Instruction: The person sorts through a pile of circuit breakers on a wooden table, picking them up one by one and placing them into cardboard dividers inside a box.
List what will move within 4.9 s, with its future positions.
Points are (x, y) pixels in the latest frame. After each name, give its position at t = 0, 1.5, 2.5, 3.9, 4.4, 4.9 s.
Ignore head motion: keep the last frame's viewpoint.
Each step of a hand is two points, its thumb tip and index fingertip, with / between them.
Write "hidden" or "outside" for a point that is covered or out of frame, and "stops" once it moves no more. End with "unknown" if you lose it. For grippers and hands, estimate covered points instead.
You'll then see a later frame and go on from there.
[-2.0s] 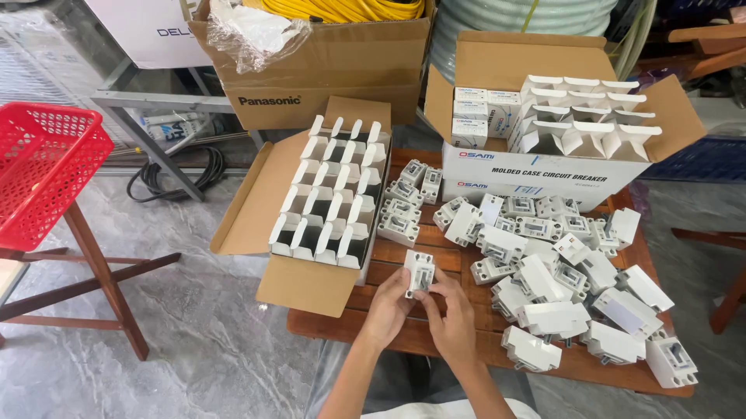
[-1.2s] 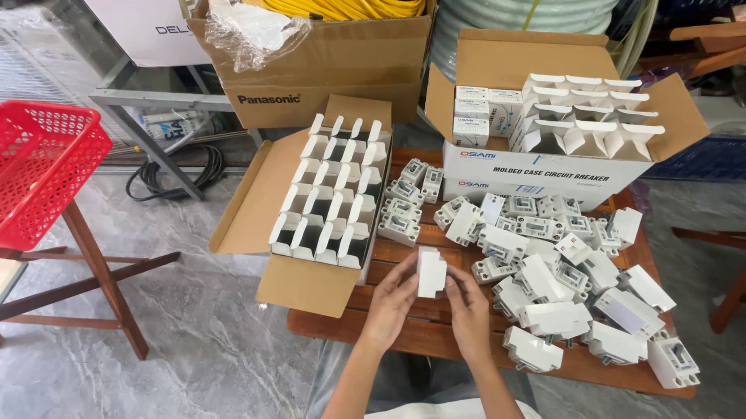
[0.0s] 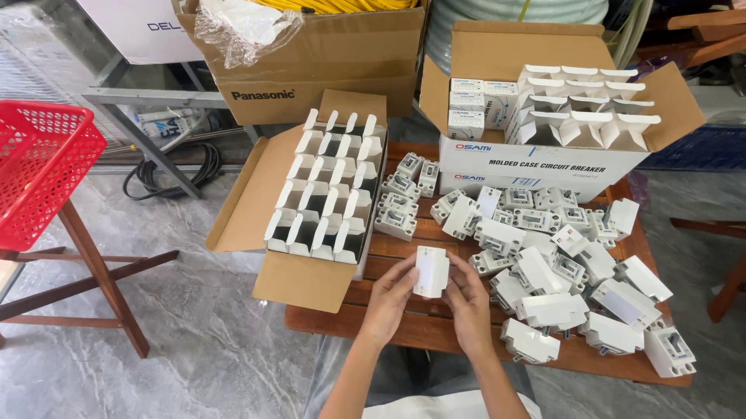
left hand: (416, 274)/(420, 253) (421, 282)/(424, 264) (435, 286)/(429, 261) (426, 284)/(421, 256) (424, 283)/(420, 256) (413, 277)/(414, 254)
right hand: (445, 279)/(446, 254) (446, 277)/(450, 258) (458, 274)/(452, 256) (439, 297)/(443, 257) (438, 296)/(444, 257) (432, 295)/(440, 257)

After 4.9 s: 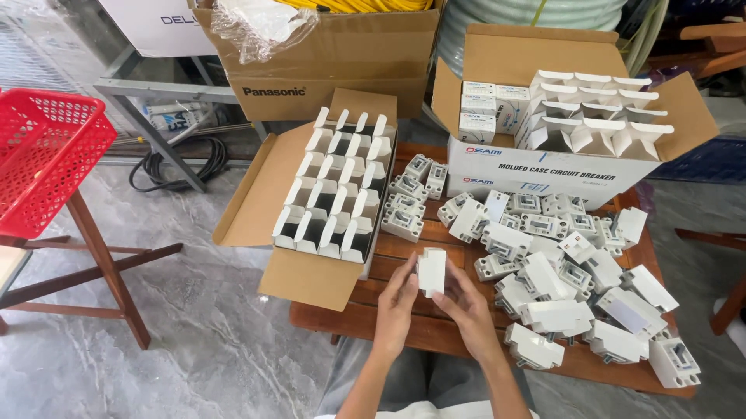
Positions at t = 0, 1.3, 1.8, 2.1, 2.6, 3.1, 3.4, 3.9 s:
white circuit breaker: (431, 271) (449, 288) (442, 288) (441, 286) (440, 286) (442, 272) (442, 271) (455, 275)
left hand: (416, 277)/(417, 254) (440, 305)/(439, 272) (433, 289)/(432, 260) (428, 285)/(428, 262) (424, 278)/(431, 268) (440, 292)/(425, 254) (442, 296)/(425, 255) (439, 293)/(441, 270)
right hand: (435, 296)/(443, 258) (459, 281)/(450, 263) (454, 282)/(449, 259) (456, 284)/(447, 264) (458, 283)/(443, 268) (455, 284)/(449, 260) (443, 290)/(448, 261) (448, 288)/(457, 263)

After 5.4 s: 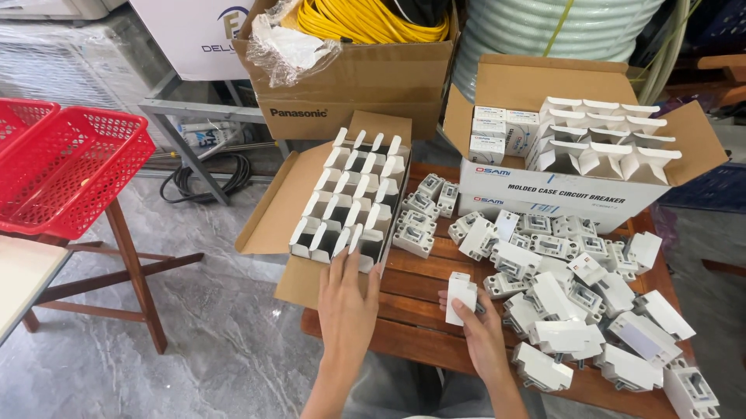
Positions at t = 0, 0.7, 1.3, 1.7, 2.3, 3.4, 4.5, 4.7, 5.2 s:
white circuit breaker: (462, 299) (471, 291) (466, 291) (424, 294) (443, 278) (431, 298) (432, 299) (440, 309) (435, 309)
small white cardboard box: (368, 250) (434, 292) (428, 287) (430, 283) (432, 298) (437, 304) (441, 314) stops
left hand: (376, 269)/(359, 247) (423, 290)/(429, 269) (418, 290)/(422, 266) (424, 297)/(425, 275) (428, 299)/(431, 278) (438, 319)/(434, 287) (434, 319)/(437, 288) stops
right hand: (457, 302)/(456, 283) (470, 296)/(474, 278) (458, 302)/(470, 282) (416, 312)/(432, 283) (438, 293)/(447, 269) (445, 315)/(437, 288) (440, 317)/(443, 292) (455, 327)/(453, 300) (437, 331)/(442, 309)

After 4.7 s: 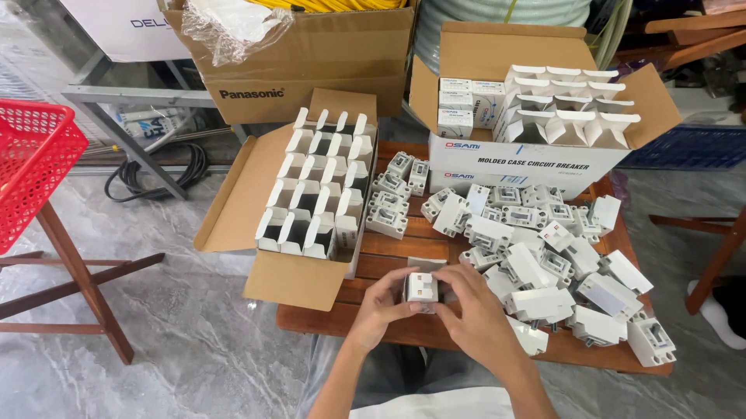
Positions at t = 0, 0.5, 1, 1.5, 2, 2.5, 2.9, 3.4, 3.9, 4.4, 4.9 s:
white circuit breaker: (608, 297) (608, 297) (608, 297) (608, 297) (612, 295) (584, 224) stops
small clear bag of screws: hidden hidden hidden hidden hidden (595, 292) (595, 292) (603, 288) (532, 262) (475, 265) (462, 276)
small clear bag of screws: hidden hidden hidden hidden hidden hidden hidden (595, 295) (525, 274) (467, 306) (467, 306)
right hand: (438, 306)/(434, 279) (420, 311)/(424, 289) (420, 314)/(425, 286) (618, 292)/(610, 287) (611, 309)/(620, 284) (586, 239)/(593, 225) (591, 303)/(588, 289) (606, 288)/(606, 293) (545, 260)/(540, 257) (480, 267)/(470, 265) (471, 262)/(455, 255)

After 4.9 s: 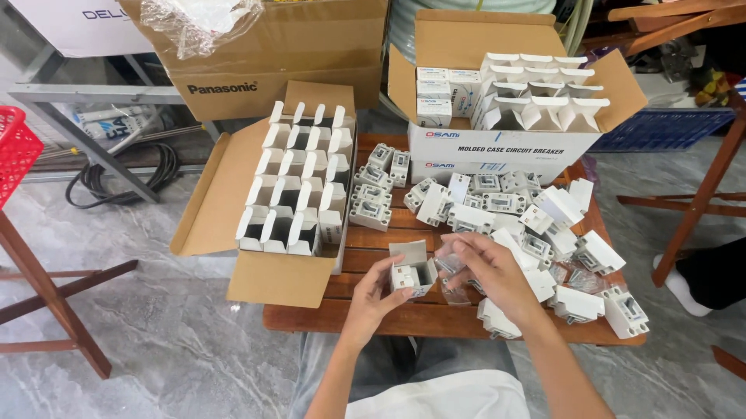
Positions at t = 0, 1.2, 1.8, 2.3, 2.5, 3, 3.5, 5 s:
small white cardboard box: (411, 275) (409, 276) (410, 278) (411, 284) (407, 283) (404, 283) (407, 282) (452, 93)
small clear bag of screws: (449, 261) (421, 273) (421, 278) hidden hidden hidden hidden hidden
left hand: (411, 292)/(405, 260) (416, 292)/(405, 255) (390, 279)/(404, 255) (396, 279)/(404, 270) (397, 281)/(407, 269) (407, 289)/(406, 265) (401, 280)/(410, 266) (407, 279)/(404, 253)
right hand: (457, 246)/(440, 241) (425, 266)/(416, 262) (445, 278)/(453, 246) (424, 292)/(435, 280) (424, 286)/(419, 278) (416, 286)/(414, 278) (414, 297)/(411, 288) (450, 75)/(453, 73)

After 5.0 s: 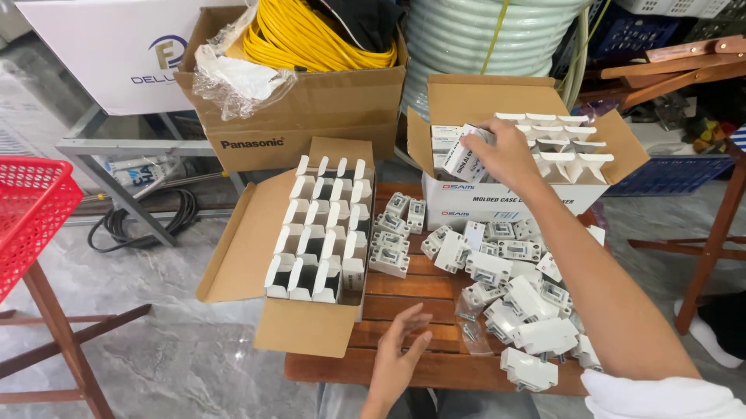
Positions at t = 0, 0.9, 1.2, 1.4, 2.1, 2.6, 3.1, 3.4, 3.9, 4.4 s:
small white cardboard box: (467, 155) (476, 154) (478, 148) (478, 148) (471, 140) (475, 148) stops
white circuit breaker: (389, 261) (389, 261) (389, 261) (389, 261) (389, 261) (389, 261) (389, 261) (385, 262) (401, 287) (415, 309)
left hand: (428, 332)/(423, 305) (427, 331)/(429, 312) (425, 331)/(430, 314) (428, 332)/(432, 315) (425, 324)/(431, 314) (423, 331)/(429, 320) (423, 331)/(430, 321) (415, 326)/(418, 320) (405, 322)/(379, 297) (423, 338)/(397, 296)
right hand: (466, 139)/(467, 135) (451, 189)/(457, 180) (459, 182)/(456, 165) (484, 160)/(480, 153) (460, 146)/(458, 130) (384, 193)/(376, 178) (391, 275)/(399, 255) (386, 276)/(398, 254) (410, 286)/(420, 263) (421, 286)/(405, 278)

